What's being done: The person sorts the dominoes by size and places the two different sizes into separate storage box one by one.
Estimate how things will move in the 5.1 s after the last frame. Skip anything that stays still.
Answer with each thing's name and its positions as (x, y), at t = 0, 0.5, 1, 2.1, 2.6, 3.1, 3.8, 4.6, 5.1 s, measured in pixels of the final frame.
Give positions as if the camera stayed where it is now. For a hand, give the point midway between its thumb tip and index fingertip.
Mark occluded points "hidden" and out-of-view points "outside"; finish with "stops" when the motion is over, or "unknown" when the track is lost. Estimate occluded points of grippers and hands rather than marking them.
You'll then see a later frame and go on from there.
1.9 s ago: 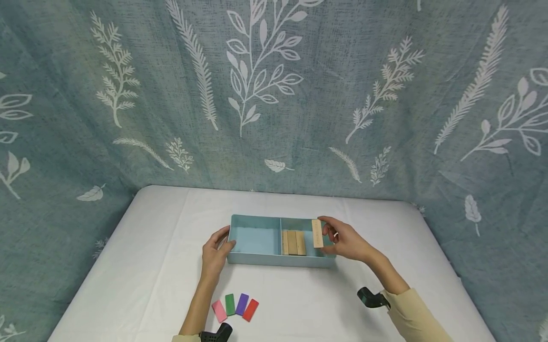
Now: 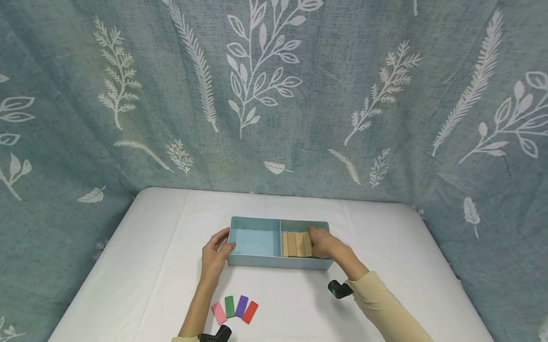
left hand: (240, 234) (239, 234) (239, 233) (239, 231) (239, 230) (237, 243) (236, 277) (232, 305) (226, 309)
right hand: (318, 241) (316, 241) (317, 242) (312, 238) (317, 224) (331, 214) (336, 223) (333, 229) (333, 229)

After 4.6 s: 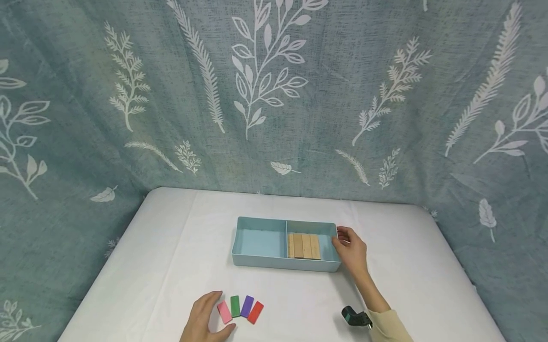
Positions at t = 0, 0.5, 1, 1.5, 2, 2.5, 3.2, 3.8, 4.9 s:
pink domino: (224, 312) (224, 312) (224, 312) (224, 311) (223, 303) (234, 282) (257, 244) (273, 235) (281, 244)
left hand: (238, 304) (231, 309) (234, 310) (232, 309) (231, 300) (242, 279) (265, 245) (279, 234) (286, 242)

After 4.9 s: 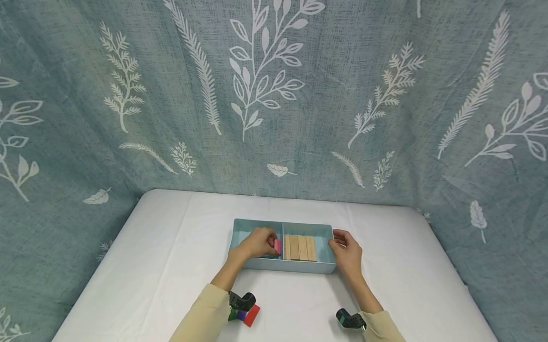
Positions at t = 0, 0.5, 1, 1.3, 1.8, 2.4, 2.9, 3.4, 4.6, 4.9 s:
left hand: (283, 243) (284, 245) (284, 243) (282, 235) (273, 238) (252, 285) (244, 307) (239, 307) (239, 307) (241, 303)

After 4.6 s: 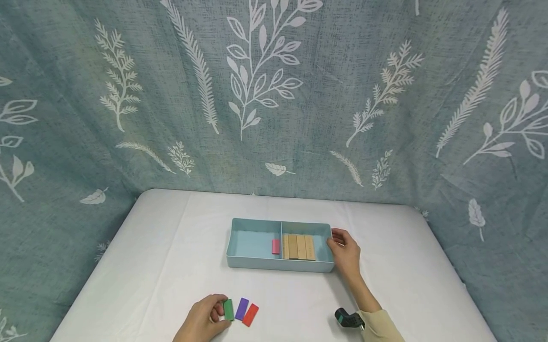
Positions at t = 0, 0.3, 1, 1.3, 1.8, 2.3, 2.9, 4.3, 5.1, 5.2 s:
green domino: (229, 310) (230, 305) (245, 267) (254, 248) (266, 240) (268, 244) stops
left hand: (238, 307) (239, 302) (253, 266) (261, 249) (273, 239) (275, 241) (277, 243) (274, 244) (253, 300) (252, 304)

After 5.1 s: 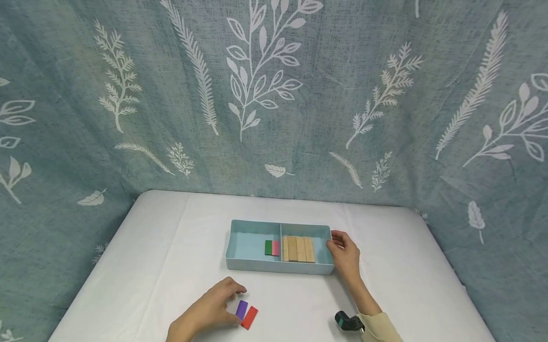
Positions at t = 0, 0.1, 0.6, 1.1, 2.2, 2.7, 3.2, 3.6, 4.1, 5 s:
purple domino: (241, 311) (241, 311) (241, 312) (240, 313) (237, 312) (240, 300) (250, 271) (258, 251) (262, 240) (263, 241)
left hand: (252, 303) (251, 307) (251, 309) (249, 309) (245, 307) (246, 296) (257, 269) (264, 250) (268, 239) (268, 238)

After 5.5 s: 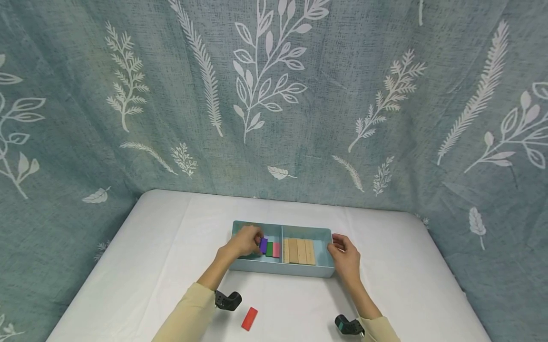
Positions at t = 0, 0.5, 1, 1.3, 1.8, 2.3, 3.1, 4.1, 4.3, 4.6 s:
red domino: (249, 319) (249, 319) (249, 319) (249, 319) (249, 319) (249, 319) (250, 319) (249, 295) (250, 280) (253, 262)
left hand: (269, 243) (268, 244) (270, 246) (270, 245) (271, 241) (262, 290) (258, 315) (256, 290) (258, 279) (260, 261)

